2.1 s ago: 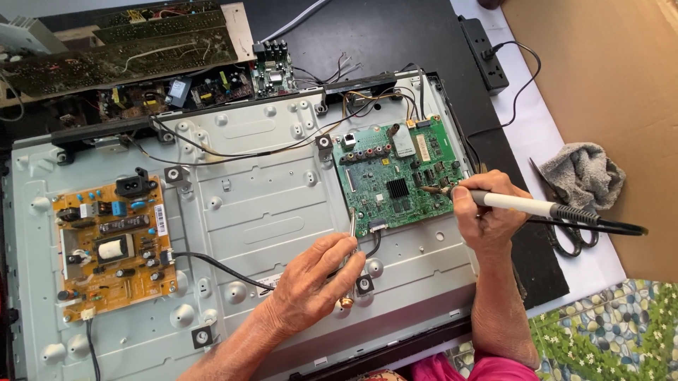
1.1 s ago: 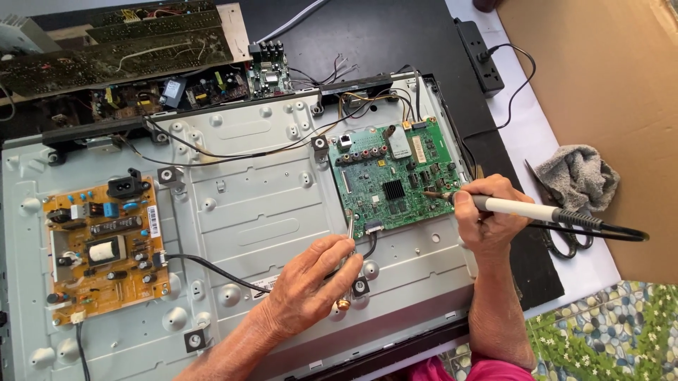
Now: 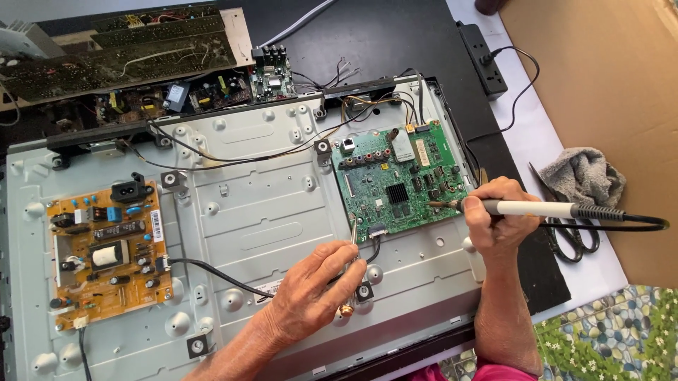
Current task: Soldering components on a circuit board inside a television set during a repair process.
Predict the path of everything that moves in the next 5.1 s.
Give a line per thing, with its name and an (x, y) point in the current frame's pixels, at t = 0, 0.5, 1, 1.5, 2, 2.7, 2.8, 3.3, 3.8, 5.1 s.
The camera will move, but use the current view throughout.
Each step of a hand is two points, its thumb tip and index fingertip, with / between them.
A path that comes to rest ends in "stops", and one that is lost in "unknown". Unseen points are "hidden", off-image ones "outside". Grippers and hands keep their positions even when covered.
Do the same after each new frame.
white and gray soldering iron: (521, 207) (519, 207) (521, 203) (524, 193) (526, 192) (543, 208) (554, 208) (548, 197) stops
slim screwdriver with a gold end cap: (351, 264) (351, 265) (349, 267) (341, 269) (348, 269) (356, 271) (358, 274) stops
left hand: (353, 269)/(359, 266) (354, 271)/(360, 267) (345, 322)/(359, 270) (358, 298)/(350, 271) (357, 304)/(358, 273) (355, 308)/(364, 274) (367, 302)/(368, 274) (358, 305)/(369, 274) (359, 288)/(369, 273) (357, 289)/(370, 274)
right hand: (472, 196)/(476, 201) (472, 197)/(475, 202) (472, 195)/(474, 199) (478, 188)/(481, 190) (478, 191)/(479, 196) (492, 196)/(495, 202) (502, 197)/(506, 202) (499, 191)/(505, 196) stops

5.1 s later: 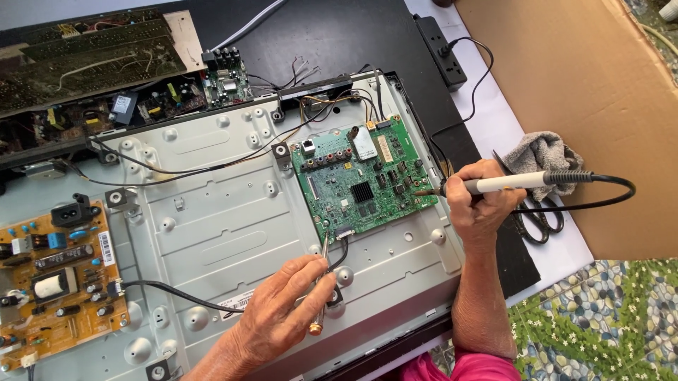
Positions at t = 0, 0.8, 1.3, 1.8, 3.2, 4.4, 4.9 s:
slim screwdriver with a gold end cap: (322, 277) (317, 276) (322, 277) (323, 277) (338, 276) (331, 276) (330, 277)
left hand: (317, 296)/(331, 279) (318, 291)/(328, 279) (323, 290)/(331, 279) (327, 289)/(332, 278) (345, 292)/(351, 281) (345, 303)/(340, 285) (344, 303)/(339, 284)

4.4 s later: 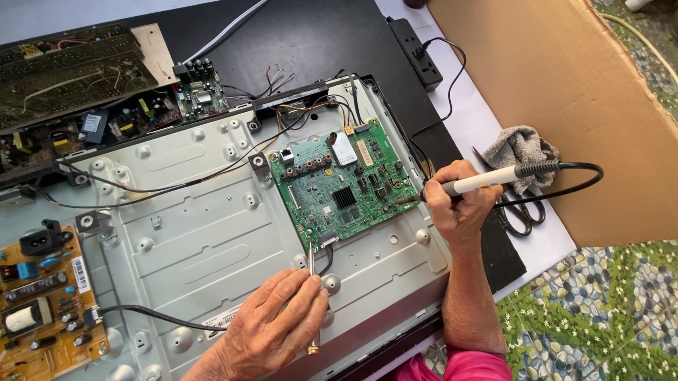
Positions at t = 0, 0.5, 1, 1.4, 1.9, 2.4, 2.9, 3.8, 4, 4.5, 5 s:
white and gray soldering iron: (476, 182) (478, 181) (477, 180) (476, 180) (502, 189) (494, 180) (462, 159) (421, 181) (415, 175) (380, 186) (364, 188)
slim screwdriver with a gold end cap: (312, 288) (312, 289) (311, 288) (312, 289) (311, 292) (308, 290) (298, 294) (298, 283) (295, 283) (288, 286) (290, 285)
left hand: (328, 314)/(322, 296) (327, 314)/(322, 295) (325, 313)/(321, 294) (324, 311)/(321, 294) (328, 314)/(322, 294) (325, 315)/(319, 295) (313, 320)/(311, 297) (312, 293)/(311, 288) (317, 313)/(308, 288) (307, 309)/(302, 283) (305, 305)/(303, 284)
right hand: (435, 184)/(439, 191) (438, 182)/(442, 191) (438, 184)/(442, 192) (438, 185)/(442, 192) (460, 172)/(461, 171) (455, 168)/(455, 158) (423, 165)/(419, 156) (384, 185)/(381, 155) (374, 184)/(367, 162) (330, 197)/(334, 177) (318, 195)/(322, 174)

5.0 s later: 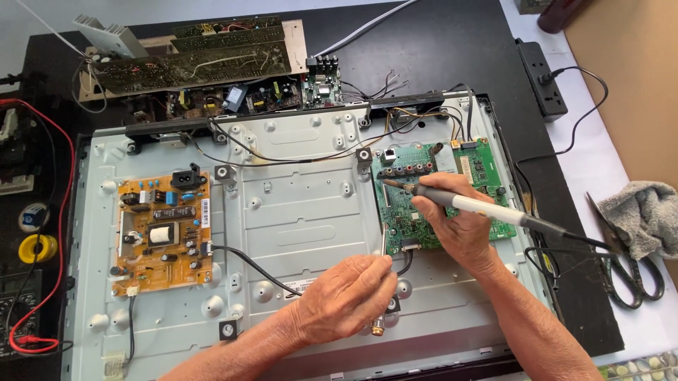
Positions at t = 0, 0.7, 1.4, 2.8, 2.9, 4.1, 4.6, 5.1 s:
white and gray soldering iron: (467, 204) (458, 208) (461, 209) (471, 219) (471, 219) (468, 242) stops
left hand: (394, 298)/(393, 278) (389, 283)/(391, 275) (388, 287)/(391, 276) (382, 275)/(389, 271) (380, 277)/(389, 270) (386, 280)/(391, 276) stops
right hand: (418, 200)/(427, 181) (409, 203)/(416, 185) (413, 202)/(418, 187) (421, 211)/(423, 200) (421, 211)/(423, 202) (421, 225)/(423, 216) stops

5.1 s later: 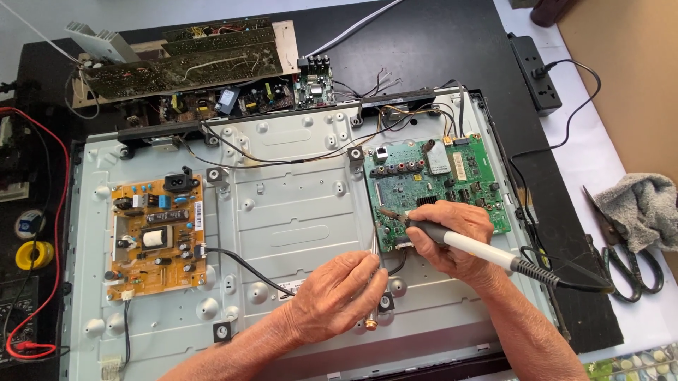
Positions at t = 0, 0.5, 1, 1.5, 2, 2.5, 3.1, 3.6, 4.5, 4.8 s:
white and gray soldering iron: (461, 242) (446, 254) (444, 258) (445, 256) (452, 255) (483, 240) (496, 261) (492, 265) (488, 269) (488, 270)
slim screwdriver with a gold end cap: (373, 273) (373, 273) (373, 272) (373, 272) (373, 272) (372, 280) (376, 281) (366, 286) (362, 277) (363, 277)
left hand: (376, 280)/(382, 273) (378, 282)/(382, 274) (376, 281)/(382, 275) (376, 282)/(381, 276) (376, 277)/(383, 274) (384, 285)/(383, 278) (385, 291)/(385, 285) (371, 292)/(378, 283) (370, 281)/(373, 274) (370, 281)/(374, 272)
right hand: (411, 228)/(412, 217) (400, 235)/(403, 221) (400, 236)/(403, 223) (400, 237)/(402, 224) (403, 235)/(405, 223) (426, 234)/(429, 214) (443, 248)/(447, 234) (436, 254)/(441, 240) stops

